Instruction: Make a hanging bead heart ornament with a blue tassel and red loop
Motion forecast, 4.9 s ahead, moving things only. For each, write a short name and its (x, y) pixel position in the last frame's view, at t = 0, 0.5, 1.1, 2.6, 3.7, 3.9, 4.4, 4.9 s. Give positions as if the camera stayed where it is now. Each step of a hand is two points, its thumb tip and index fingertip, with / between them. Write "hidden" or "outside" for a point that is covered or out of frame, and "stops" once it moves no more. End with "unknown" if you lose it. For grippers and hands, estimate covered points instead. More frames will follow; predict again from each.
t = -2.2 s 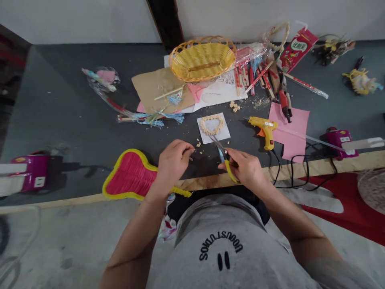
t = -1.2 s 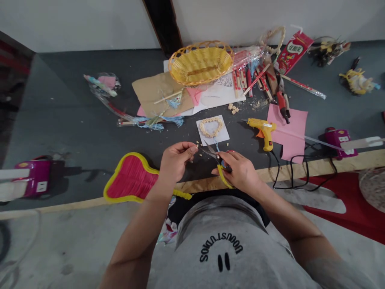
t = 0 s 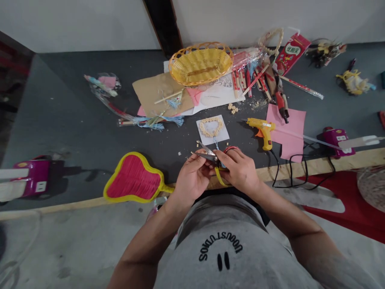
scissors with yellow and red handles: (217, 162) (219, 164) (226, 158) (233, 160) (240, 158) (233, 160) (244, 148) (312, 116)
left hand: (210, 155)/(204, 157) (205, 156)/(201, 159) (199, 145)/(201, 143) (197, 152)/(199, 154) (224, 146)/(228, 148) (220, 149)/(222, 152) (196, 149)/(195, 152) (191, 145)/(194, 144)
right hand: (217, 167)/(213, 152) (216, 166)/(214, 156) (220, 165)/(222, 153) (223, 164)/(224, 153) (234, 162)/(235, 149) (227, 165)/(228, 151) (238, 153)/(240, 138) (307, 123)/(313, 114)

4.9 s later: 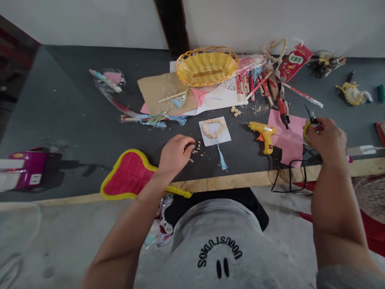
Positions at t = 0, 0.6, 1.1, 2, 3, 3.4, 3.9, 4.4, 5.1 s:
scissors with yellow and red handles: (312, 123) (304, 133) stops
blue tassel: (222, 160) (222, 160) (222, 160) (221, 154) (218, 153) (220, 154) (222, 158) stops
left hand: (192, 145)/(196, 144) (195, 142)/(196, 143) (205, 153)/(214, 149) (209, 153)/(216, 147) (207, 151)/(214, 147) (208, 161)/(218, 156) (190, 153)/(192, 150) (201, 154)/(200, 157) (205, 160)/(205, 157)
right hand: (307, 130)/(312, 121) (277, 136)/(281, 140) (230, 156)/(238, 155) (224, 161)/(226, 163) (221, 158)/(219, 152) (223, 162)/(221, 155) (224, 167)/(223, 160) (230, 169)/(228, 162) (255, 154)/(252, 147)

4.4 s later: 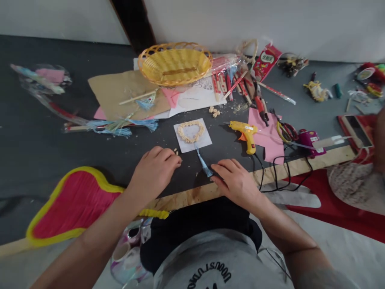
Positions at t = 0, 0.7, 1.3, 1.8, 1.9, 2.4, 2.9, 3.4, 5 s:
yellow hot glue gun: (246, 132) (246, 132) (246, 132) (245, 131) (245, 131) (264, 133) (227, 156) (224, 158) (245, 138)
small wooden bead: hidden (184, 165) (177, 166) (179, 167) (178, 166) (183, 164) (187, 156) (189, 159) (165, 172)
left hand: (179, 163)/(179, 166) (183, 169)/(184, 165) (171, 168)/(175, 170) (175, 170)/(179, 168) (176, 169)/(177, 167) (181, 166)/(181, 165) (186, 157)/(183, 151) (184, 160)/(184, 153) (159, 171)/(158, 166)
right hand: (214, 176)/(211, 168) (240, 156)/(236, 149) (250, 146)/(253, 145) (244, 139)/(253, 144) (246, 139)/(252, 145) (262, 143)/(259, 139) (231, 165)/(223, 165) (227, 167)/(221, 168) (249, 139)/(253, 145)

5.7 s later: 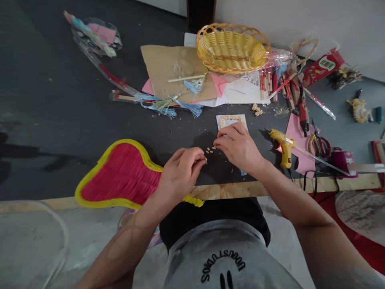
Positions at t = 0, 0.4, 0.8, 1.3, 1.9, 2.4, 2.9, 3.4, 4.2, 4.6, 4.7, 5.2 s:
yellow hot glue gun: (283, 144) (283, 144) (283, 144) (283, 144) (283, 142) (293, 146) (273, 165) (270, 166) (268, 165) (279, 156) (290, 146) (290, 133)
small wooden bead: (206, 160) (213, 160) (219, 163) (224, 157) (231, 149) (235, 146) (235, 148) (236, 149) (236, 148) (234, 147) (233, 146) (230, 145)
small wooden bead: (214, 148) (216, 160) (221, 163) (228, 159) (235, 150) (239, 147) (240, 149) hidden hidden hidden hidden hidden
left hand: (202, 159)/(203, 158) (209, 161)/(214, 159) (214, 167)/(222, 162) (222, 158)/(224, 159) (229, 150)/(232, 149) (234, 147)/(236, 144) (234, 150)/(236, 147) (235, 151)/(240, 149) (235, 149)/(239, 147) (232, 148)/(236, 145) (230, 148)/(234, 144) (229, 146)/(232, 143)
right hand: (217, 143)/(215, 148) (217, 159)/(217, 164) (223, 162)/(222, 167) (250, 158)/(244, 155) (279, 151)/(283, 155) (293, 160)/(289, 153) (272, 178)/(263, 175) (268, 178)/(261, 177) (266, 176)/(261, 173) (283, 163)/(269, 161) (297, 147)/(281, 148) (266, 152)/(270, 154)

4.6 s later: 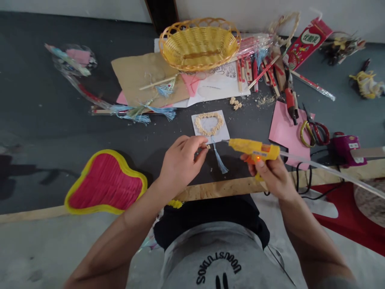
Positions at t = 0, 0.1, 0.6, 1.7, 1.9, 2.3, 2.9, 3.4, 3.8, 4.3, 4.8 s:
yellow hot glue gun: (257, 151) (271, 138) (275, 124) stops
left hand: (203, 148)/(207, 144) (202, 148)/(205, 144) (203, 147)/(206, 143) (208, 142)/(214, 134) (211, 141)/(216, 133) (212, 141)/(216, 136) (200, 147)/(212, 142) (206, 164)/(215, 156) (207, 164)/(216, 158) stops
right hand: (257, 159)/(248, 157) (274, 139)/(261, 142) (244, 148)/(250, 150) (219, 157)/(221, 161) (219, 157)/(221, 161) (219, 156)/(221, 159) (219, 157)/(221, 161) (225, 153)/(219, 148) (221, 153)/(216, 146) (218, 154)/(213, 146) (218, 155)/(214, 146)

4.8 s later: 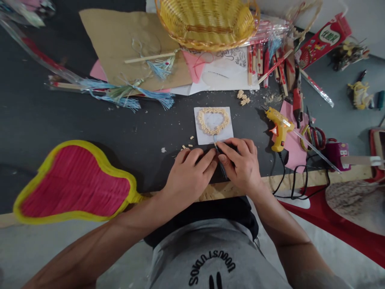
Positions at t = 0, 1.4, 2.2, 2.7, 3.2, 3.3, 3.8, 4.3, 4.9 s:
right hand: (221, 155)/(217, 144) (220, 151)/(213, 143) (225, 154)/(213, 143) (224, 152)/(214, 143) (223, 149)/(214, 143) (223, 148)/(215, 143) (226, 143)/(214, 140) (223, 142)/(213, 140) (275, 91)/(265, 87)

